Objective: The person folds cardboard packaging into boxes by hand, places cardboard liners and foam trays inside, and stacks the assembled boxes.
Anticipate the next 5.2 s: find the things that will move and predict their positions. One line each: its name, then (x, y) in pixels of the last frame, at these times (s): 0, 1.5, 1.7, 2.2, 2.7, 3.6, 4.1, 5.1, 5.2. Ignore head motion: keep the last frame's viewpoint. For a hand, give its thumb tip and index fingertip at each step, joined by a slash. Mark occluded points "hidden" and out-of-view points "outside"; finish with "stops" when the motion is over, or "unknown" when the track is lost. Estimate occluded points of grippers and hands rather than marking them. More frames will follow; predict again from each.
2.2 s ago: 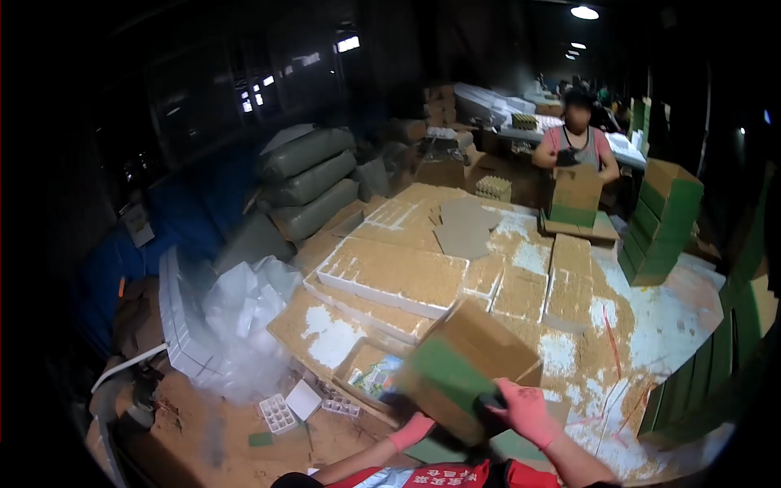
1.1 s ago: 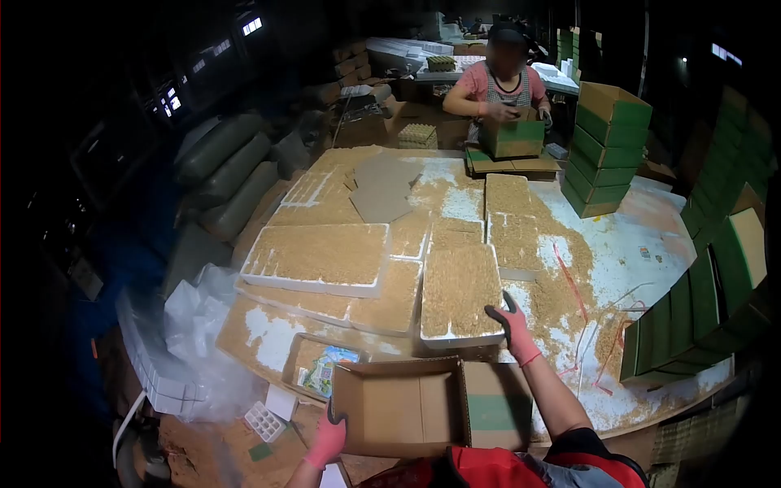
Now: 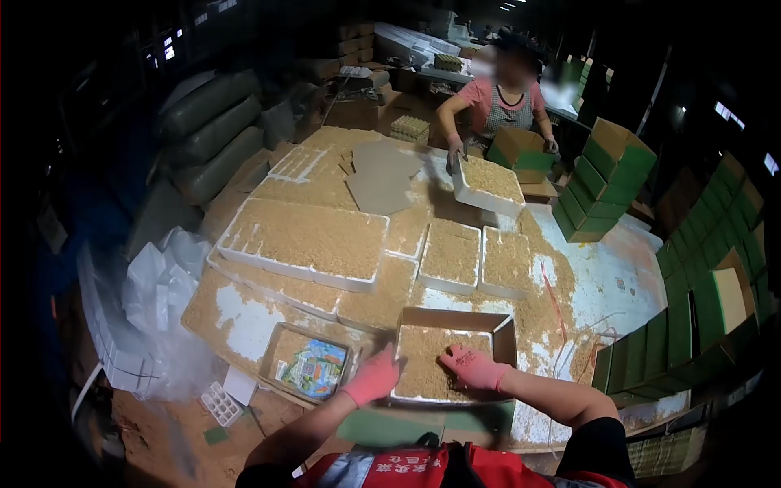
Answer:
green and brown cardboard box: (454, 354) (447, 358) (455, 358) (445, 352) (527, 354) (757, 290) stops
green and brown cardboard box: (421, 426) (421, 426) (421, 426) (421, 426) (421, 426) (421, 426) (421, 426) (479, 484) (473, 483)
small colorful leaflet: hidden (289, 340) (450, 333) (440, 348) hidden hidden hidden hidden hidden
left hand: (403, 362)/(393, 348) (291, 353)/(288, 339) (421, 365)/(426, 349) (390, 359)/(383, 338) (459, 345)/(479, 347) (747, 288)/(740, 284) (511, 349)/(504, 340) (477, 396)/(482, 369) (479, 405)/(485, 380)
right hand: (452, 379)/(447, 366) (471, 390)/(460, 387) (472, 396)/(463, 379) (486, 360)/(488, 344) (590, 344)/(580, 327) (743, 348)/(746, 347) (486, 455)/(489, 430) (565, 376)/(581, 349) (537, 383)/(535, 357)

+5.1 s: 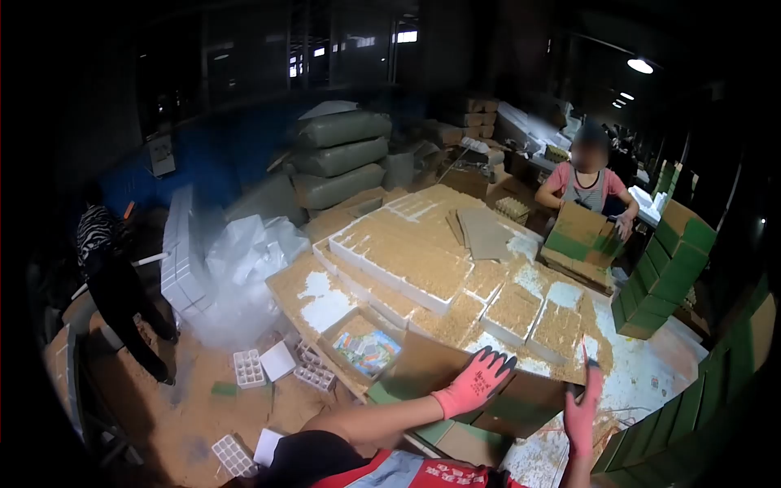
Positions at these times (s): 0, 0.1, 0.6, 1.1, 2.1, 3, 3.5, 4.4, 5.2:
green and brown cardboard box: (482, 388) (476, 389) (484, 390) (475, 395) (475, 380) (473, 373) (474, 384) (476, 376) (479, 374)
foam tray filled with husks: (558, 332) (558, 332) (558, 332) (558, 332) (558, 332) (570, 336) (499, 377) (471, 379) (471, 379)
brown cardboard liner: hidden hidden hidden hidden hidden (529, 276) (529, 276) (496, 319) (557, 304)
left hand: (496, 388)/(508, 364) (495, 394)/(507, 372) (439, 403)/(441, 390) (472, 387)/(484, 376) (403, 369)/(405, 375) (434, 353)/(436, 348) (451, 339)/(456, 344) (428, 351)/(431, 345) (354, 350)/(344, 335)
right hand: (571, 396)/(588, 374) (546, 395)/(551, 371) (539, 362)/(537, 350) (517, 373)/(519, 354) (469, 412)/(459, 392) (593, 350)/(594, 351) (553, 370)/(544, 366) (524, 327)/(530, 326) (578, 322)/(581, 319)

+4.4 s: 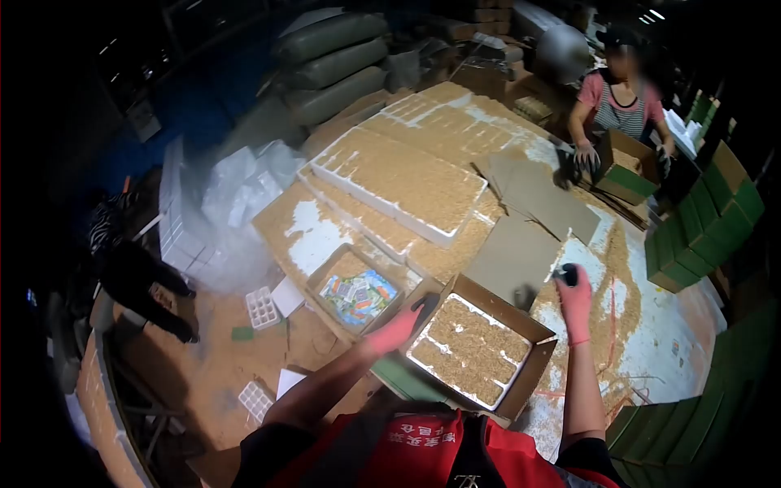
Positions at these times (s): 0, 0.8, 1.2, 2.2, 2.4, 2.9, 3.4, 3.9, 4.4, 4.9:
green and brown cardboard box: (478, 348) (481, 349) (481, 349) (469, 346) (521, 355) hidden hidden hidden hidden hidden
brown cardboard liner: (512, 260) (589, 251) (604, 283) (463, 343) hidden hidden hidden hidden hidden hidden
brown cardboard liner: hidden hidden (558, 379) (554, 357) stops
small colorful leaflet: hidden (347, 286) (342, 279) (464, 337) hidden hidden hidden hidden hidden hidden
left hand: (422, 308)/(427, 297) (344, 296)/(332, 279) (332, 270)/(328, 269) (437, 325)/(446, 314) (471, 330)/(486, 332) unknown
right hand: (546, 285)/(553, 282) (614, 291)/(619, 286) (585, 359)/(587, 351) (499, 373)/(527, 367) (571, 391)/(588, 366) unknown

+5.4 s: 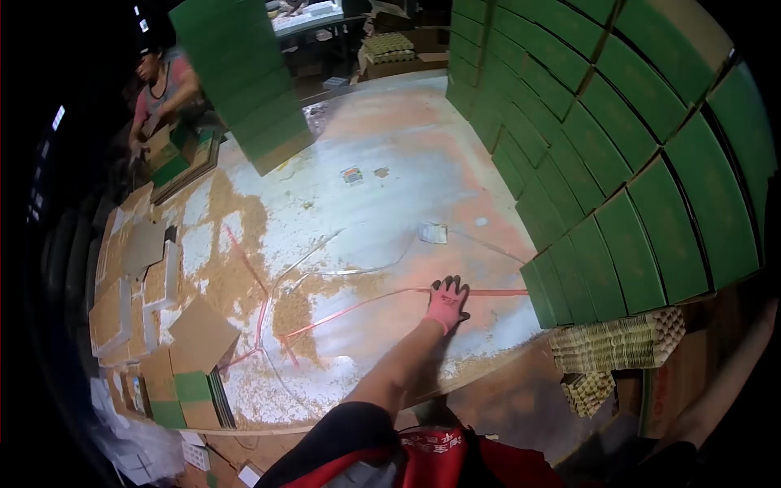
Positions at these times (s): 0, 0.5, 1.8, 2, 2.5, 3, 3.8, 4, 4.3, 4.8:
green and brown cardboard box: (177, 390) (177, 390) (177, 378) (165, 380) (148, 392) (147, 391) (148, 403) (148, 395) (135, 382) (146, 393)
left hand: (465, 313)/(468, 290) (209, 363)/(196, 345) (155, 418)/(156, 419) (149, 430)/(148, 427) (122, 403)/(108, 386) (116, 433)/(113, 420) (119, 411)/(110, 390) (132, 414)/(122, 394) (149, 413)/(146, 401) (125, 403)/(123, 393)
right hand: (746, 243)/(757, 235) (351, 303)/(350, 268) (171, 403)/(177, 390) (166, 401)/(170, 388) (118, 389)/(115, 374) (116, 364)/(113, 352) (125, 377)/(119, 362) (139, 380)/(138, 368) (115, 404)/(109, 390) (119, 384)/(113, 371)

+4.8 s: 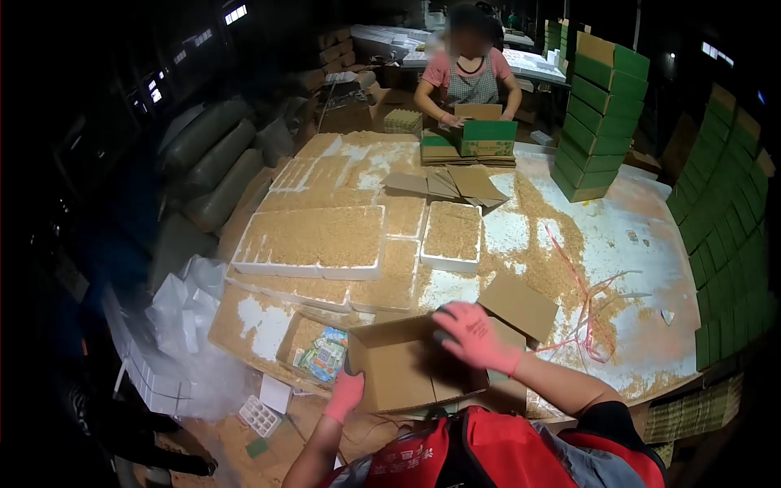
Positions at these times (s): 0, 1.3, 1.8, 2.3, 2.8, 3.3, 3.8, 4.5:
green and brown cardboard box: (412, 364) (425, 373) (433, 353) (428, 359) (417, 355) (425, 353) (438, 359) (626, 356)
foam tray filled with husks: (453, 234) (429, 358) (431, 359) (431, 359) hidden hidden hidden hidden
brown cardboard liner: (517, 306) (517, 306) (517, 306) (530, 276) (415, 358) (422, 361) (444, 364) (628, 361)
small colorful leaflet: hidden hidden hidden hidden (321, 351) (421, 335) (413, 342) hidden
left hand: (366, 370)/(359, 353) (371, 334)/(382, 330) (377, 330)/(382, 326) (356, 341)/(363, 333) (312, 354)/(303, 346) (385, 353)/(390, 325) (389, 349)/(407, 347) (611, 346)/(596, 351)
right hand: (444, 345)/(438, 322) (475, 332)/(474, 316) (473, 329)/(477, 303) (530, 307)/(530, 284) (429, 394)/(412, 372) (503, 335)/(512, 316) (474, 354)/(497, 332) (522, 365)/(538, 347)

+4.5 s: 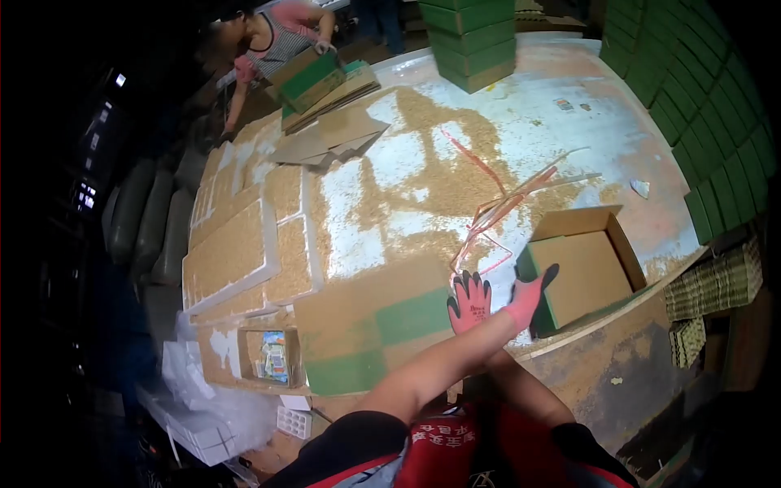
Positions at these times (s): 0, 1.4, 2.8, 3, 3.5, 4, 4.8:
green and brown cardboard box: (376, 327) (343, 369) (336, 318) (325, 318) (327, 352) (321, 345) (330, 335)
foam tray filled with husks: (250, 239) (250, 239) (250, 239) (250, 239) (250, 239) (251, 245) (320, 302)
brown cardboard liner: (586, 276) (572, 291) (572, 291) (572, 291) (572, 291) hidden hidden
left hand: (547, 267)/(538, 270) (314, 395)/(321, 384) (273, 336)/(279, 310) (313, 351)/(308, 334) (281, 353)/(280, 335) (293, 359)/(282, 339) (280, 318)/(291, 307)
right hand: (445, 311)/(458, 285) (321, 314)/(296, 281) (397, 347)/(399, 332) (303, 356)/(304, 343) (300, 344)/(290, 320) (250, 267)/(271, 268) (316, 286)/(328, 267)

